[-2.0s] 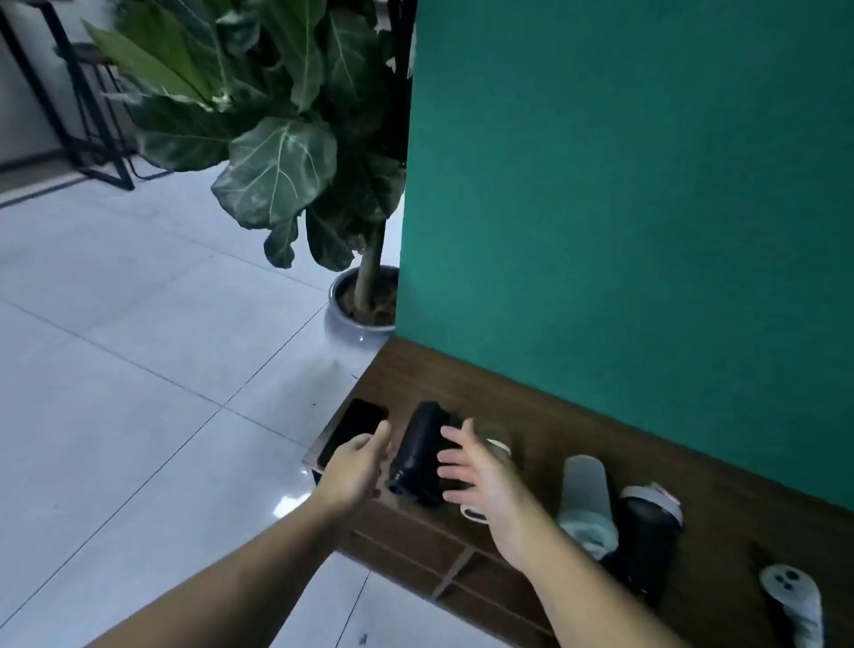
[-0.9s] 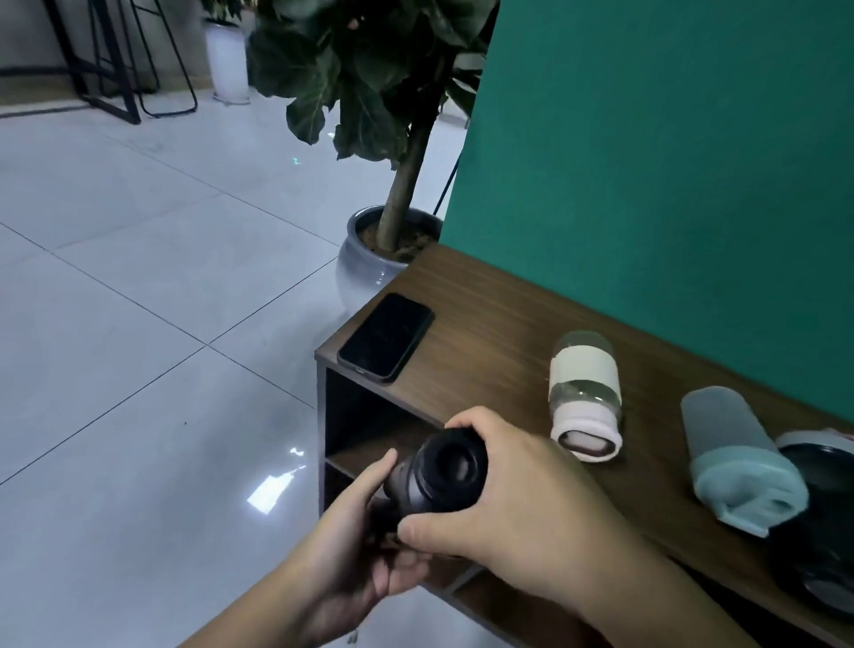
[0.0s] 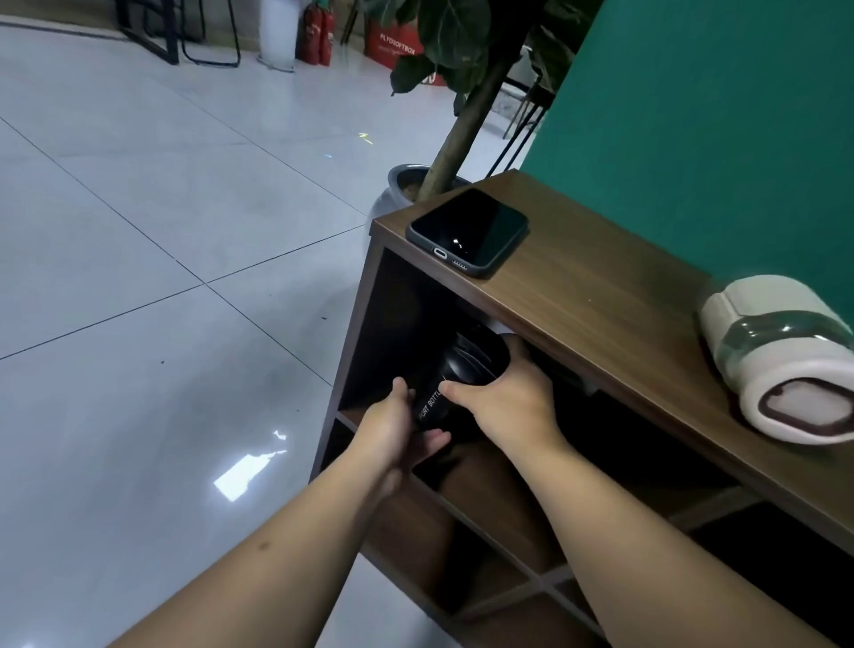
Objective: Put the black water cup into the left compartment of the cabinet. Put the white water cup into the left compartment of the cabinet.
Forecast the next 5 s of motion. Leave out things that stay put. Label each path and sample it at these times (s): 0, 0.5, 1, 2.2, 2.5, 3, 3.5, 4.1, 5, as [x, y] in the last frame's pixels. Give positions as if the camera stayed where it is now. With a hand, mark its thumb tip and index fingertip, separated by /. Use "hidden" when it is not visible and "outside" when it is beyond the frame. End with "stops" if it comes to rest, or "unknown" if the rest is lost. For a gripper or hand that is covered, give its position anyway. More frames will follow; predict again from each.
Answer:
glass cup with white lid and sleeve: [781, 354] [781, 354] [781, 354] [623, 577] [498, 549] [529, 456] [525, 437] [528, 434] [545, 446]
left hand: [400, 379]/[423, 396] [397, 380]/[415, 400] [646, 391]/[678, 444] [639, 580]/[672, 595] [468, 494]/[499, 524] [462, 433]/[509, 465] [436, 407]/[504, 443] [486, 439]/[516, 469] outside
right hand: [443, 388]/[480, 368] [429, 377]/[489, 351] [785, 411]/[771, 399] outside [508, 572]/[577, 474] [520, 442]/[560, 406] [519, 417]/[552, 388] [519, 438]/[562, 397] outside

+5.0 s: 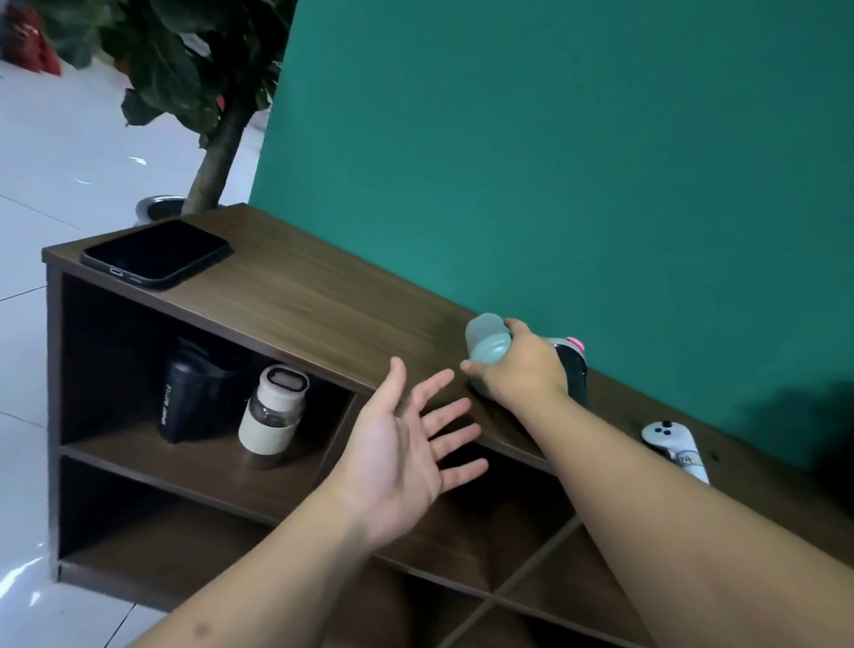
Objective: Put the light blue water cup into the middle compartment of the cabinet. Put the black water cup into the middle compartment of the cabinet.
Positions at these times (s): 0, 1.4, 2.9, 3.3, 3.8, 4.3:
light blue shaker cup: [488, 345] [423, 512] [392, 449] stops
black shaker cup with grey and pink lid: [570, 369] [570, 369] [570, 369] [570, 369] [547, 375] [514, 485]
left hand: [398, 365]/[449, 381] [392, 517]/[394, 512] [390, 494]/[402, 484] [482, 483]/[501, 494] [504, 451]/[518, 468] [481, 496]/[514, 501]
right hand: [460, 363]/[504, 325] [387, 542]/[448, 466] [380, 458]/[412, 441] [541, 385]/[554, 381] [516, 381]/[562, 382] [488, 545]/[563, 465]

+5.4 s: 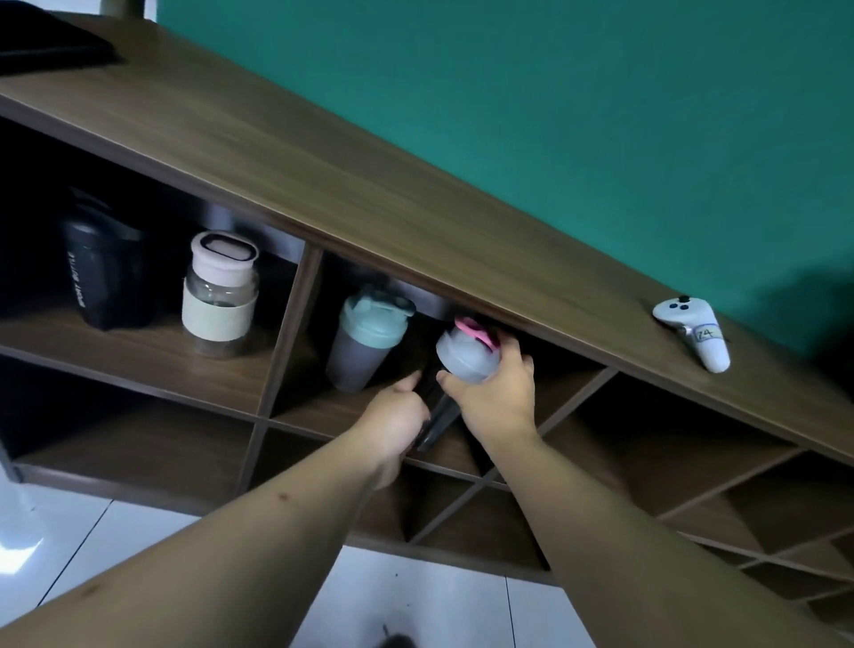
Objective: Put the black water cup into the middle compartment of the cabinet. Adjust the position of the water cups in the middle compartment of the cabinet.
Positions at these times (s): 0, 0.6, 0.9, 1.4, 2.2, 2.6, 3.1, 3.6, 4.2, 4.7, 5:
black shaker cup with grey and pink lid: [455, 378] [448, 359] stops
left hand: [424, 420]/[419, 371] [425, 397]/[424, 358] [417, 401]/[413, 363] [434, 404]/[429, 362] [345, 335]/[332, 340] [350, 340]/[359, 342] [346, 335]/[360, 338] [342, 327]/[350, 332] [334, 332]/[364, 339] [341, 335]/[373, 339] [350, 335]/[384, 346]
right hand: [440, 376]/[480, 349] [434, 359]/[468, 336] [426, 394]/[493, 362] [432, 406]/[460, 370] [361, 388]/[399, 346] [344, 372]/[384, 342] [340, 373]/[382, 339] [345, 379]/[376, 337] [345, 385]/[380, 344] [350, 385]/[387, 346] [357, 392]/[393, 350]

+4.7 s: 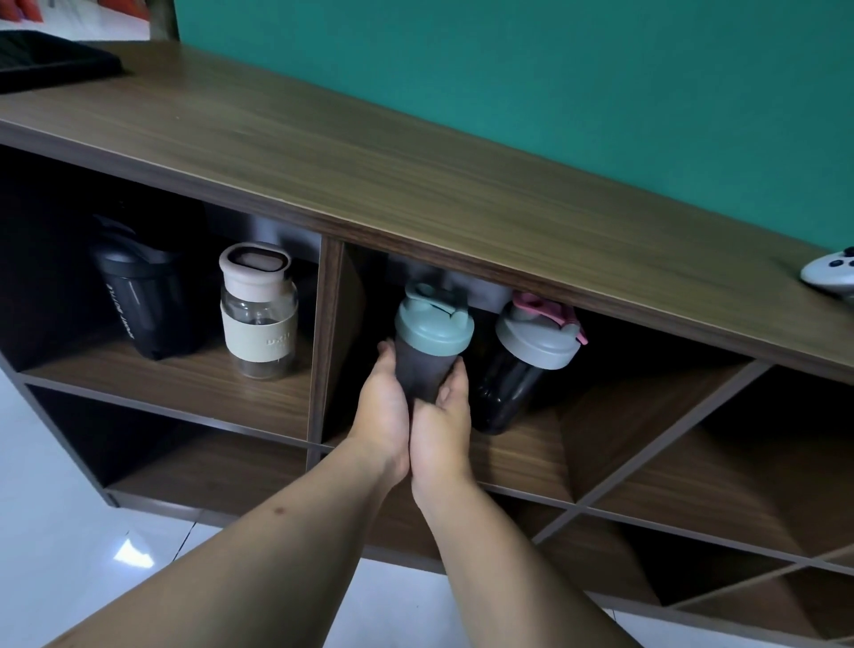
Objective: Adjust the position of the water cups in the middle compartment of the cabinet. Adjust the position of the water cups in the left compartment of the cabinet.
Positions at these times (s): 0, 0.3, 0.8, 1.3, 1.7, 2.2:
black sport shaker bottle: [144, 294] [144, 294] [144, 294] [144, 294] [152, 268] [162, 269]
left hand: [387, 343]/[425, 345] [397, 343]/[438, 352] [293, 394]/[333, 427] [98, 314]/[118, 311] [86, 272]/[153, 282] [97, 277]/[162, 280]
right hand: [404, 399]/[443, 351] [413, 407]/[451, 355] [329, 452]/[306, 462] [148, 360]/[194, 322] [87, 312]/[173, 272] [103, 322]/[166, 277]

